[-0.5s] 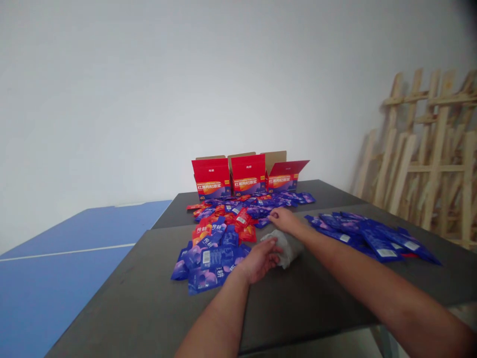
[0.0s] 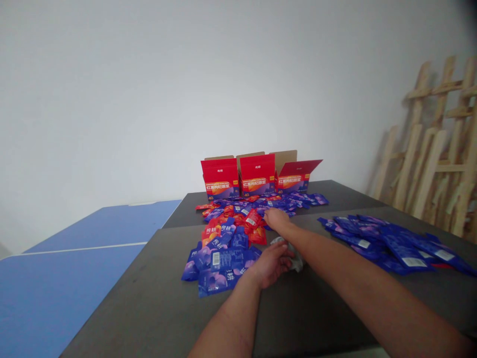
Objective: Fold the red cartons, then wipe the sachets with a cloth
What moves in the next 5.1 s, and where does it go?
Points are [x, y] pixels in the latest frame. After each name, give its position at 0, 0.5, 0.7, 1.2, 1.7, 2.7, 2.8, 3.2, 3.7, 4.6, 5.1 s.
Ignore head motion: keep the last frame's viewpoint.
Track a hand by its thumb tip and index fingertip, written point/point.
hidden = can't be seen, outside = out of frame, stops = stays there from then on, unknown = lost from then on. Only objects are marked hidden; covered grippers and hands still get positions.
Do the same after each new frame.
grey cloth: [293, 257] [293, 257] [293, 257] [299, 264] [302, 266] [301, 264] [294, 272] [300, 250] [303, 246] [304, 241] [286, 269]
blue sachet: [268, 223] [267, 232] [266, 235] [267, 235] [267, 239] [269, 246] [271, 243] [279, 257] [265, 241] [279, 248] [280, 250]
left hand: [288, 247]/[290, 244] [263, 226]/[273, 228] [280, 239]/[275, 231] [271, 234]/[268, 227] [264, 229]/[274, 229] [263, 230]/[278, 238] [267, 232]/[280, 244] [282, 240]/[286, 251] [265, 233]/[266, 230] [277, 238]/[283, 239] unknown
right hand: [266, 215]/[265, 216] [279, 237]/[271, 233] [286, 250]/[275, 245] [277, 250]/[276, 238] [282, 259]/[278, 255] [281, 257]/[276, 252] [275, 269]/[269, 264] [288, 235]/[285, 231] [294, 232]/[291, 229] [297, 227]/[293, 224] [274, 260]/[269, 255]

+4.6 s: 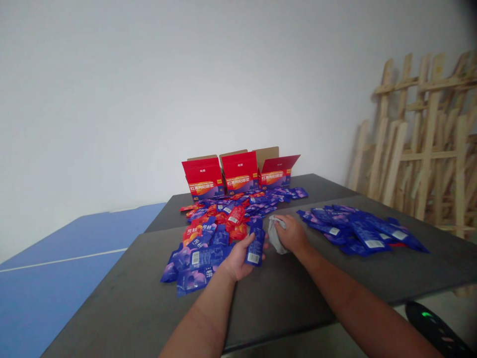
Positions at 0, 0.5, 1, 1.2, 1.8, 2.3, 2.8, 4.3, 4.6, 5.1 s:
grey cloth: [276, 235] [257, 262] [272, 241] [271, 239] [266, 252] [272, 248] [264, 250] stops
blue sachet: [256, 243] [255, 245] [255, 247] [245, 239] [255, 242] [254, 240] [255, 236] [314, 235] stops
right hand: [275, 222]/[271, 219] [251, 255]/[248, 251] [271, 224]/[269, 223] [272, 223]/[271, 222] [261, 239]/[258, 236] [268, 230]/[267, 227] [259, 236]/[269, 244] [257, 224]/[254, 223] [260, 223]/[260, 225] [257, 223]/[255, 222]

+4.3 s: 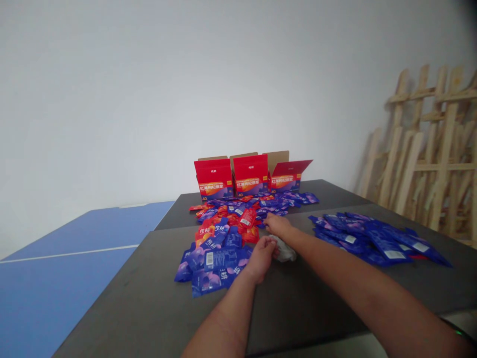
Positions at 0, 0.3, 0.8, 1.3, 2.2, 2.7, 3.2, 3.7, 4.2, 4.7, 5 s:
grey cloth: [284, 251] [284, 251] [284, 251] [284, 251] [288, 255] [285, 257] [287, 249] [292, 246] [283, 249] [294, 240] [282, 262]
blue sachet: [264, 223] [264, 223] [264, 223] [268, 221] [261, 238] [257, 240] [269, 249] [265, 245] [270, 258] [269, 249] [258, 243]
left hand: [277, 242]/[276, 244] [276, 243]/[276, 243] [275, 241]/[275, 243] [274, 241]/[274, 242] [256, 229]/[262, 226] [248, 226]/[263, 229] [267, 234]/[277, 240] [259, 229]/[273, 236] [274, 238]/[277, 246] [267, 236]/[275, 240] [254, 231]/[265, 227]
right hand: [267, 227]/[264, 226] [271, 226]/[271, 228] [267, 226]/[265, 225] [277, 223]/[272, 224] [270, 246]/[272, 232] [273, 255]/[268, 248] [274, 241]/[272, 237] [282, 235]/[277, 230] [272, 241]/[270, 238] [286, 226]/[284, 225] [268, 260]/[266, 254]

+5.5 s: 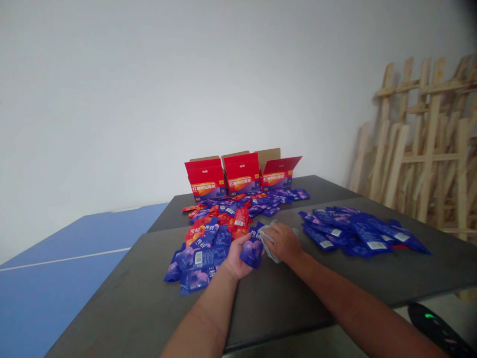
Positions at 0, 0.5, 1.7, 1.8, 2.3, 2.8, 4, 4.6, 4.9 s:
grey cloth: [270, 246] [274, 239] [276, 239] [274, 240] [259, 258] [272, 239] [273, 248] stops
blue sachet: [253, 248] [247, 241] [260, 245] [256, 242] [254, 237] [257, 252] [251, 238] [274, 221] [291, 225]
left hand: [252, 236]/[257, 236] [245, 231]/[252, 231] [258, 236]/[261, 231] [253, 232]/[258, 230] [256, 232]/[265, 237] [260, 237]/[267, 243] [252, 231]/[257, 232] [259, 233]/[262, 238] [262, 235]/[264, 239]
right hand: [264, 237]/[264, 234] [271, 227]/[271, 225] [273, 225]/[272, 222] [271, 228]/[269, 224] [253, 253]/[250, 247] [270, 225]/[269, 223] [268, 234]/[266, 233] [278, 219]/[282, 229] [297, 231]/[298, 234]

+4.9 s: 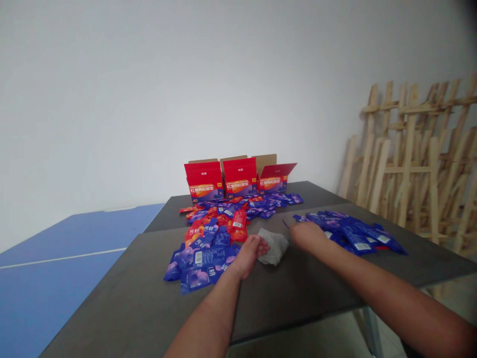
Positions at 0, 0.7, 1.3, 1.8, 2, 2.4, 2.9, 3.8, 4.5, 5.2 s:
grey cloth: [274, 248] [274, 248] [274, 248] [274, 248] [274, 248] [274, 248] [267, 250] [267, 245] [258, 261] [266, 245]
blue sachet: [288, 227] [310, 247] stops
blue sachet: [267, 214] [267, 214] [265, 214] [275, 218] [272, 217] [248, 237] [243, 242] [255, 250] [248, 240] [255, 256]
left hand: [260, 236]/[262, 241] [265, 241]/[264, 242] [266, 243]/[265, 243] [264, 241]/[263, 241] [257, 233]/[262, 236] [245, 229]/[249, 227] [236, 228]/[244, 228] [256, 254]/[257, 240] [244, 230]/[255, 232] [261, 243]/[262, 242]

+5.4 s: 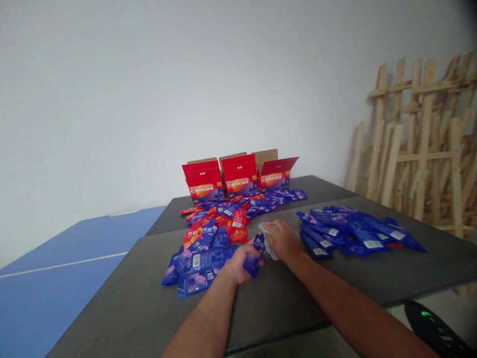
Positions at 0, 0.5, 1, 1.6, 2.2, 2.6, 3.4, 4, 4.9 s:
grey cloth: [269, 244] [269, 241] [262, 256] [269, 248] [260, 262] [264, 252] [255, 267] [272, 245] [276, 254]
blue sachet: [254, 256] [241, 240] [242, 238] [258, 249] [245, 242] [254, 250] [252, 238] [252, 245] [262, 240]
left hand: [259, 254]/[262, 241] [238, 232]/[244, 226] [238, 228]/[244, 224] [255, 235]/[266, 240] [241, 228]/[257, 234] [254, 234]/[263, 241] [249, 231]/[260, 240] [252, 235]/[256, 234] [258, 235]/[254, 244]
right hand: [268, 234]/[262, 226] [270, 231]/[264, 225] [261, 249]/[253, 245] [265, 239]/[261, 234] [254, 260]/[248, 254] [260, 241]/[256, 237] [250, 265]/[243, 260] [270, 230]/[268, 228] [262, 237]/[264, 236]

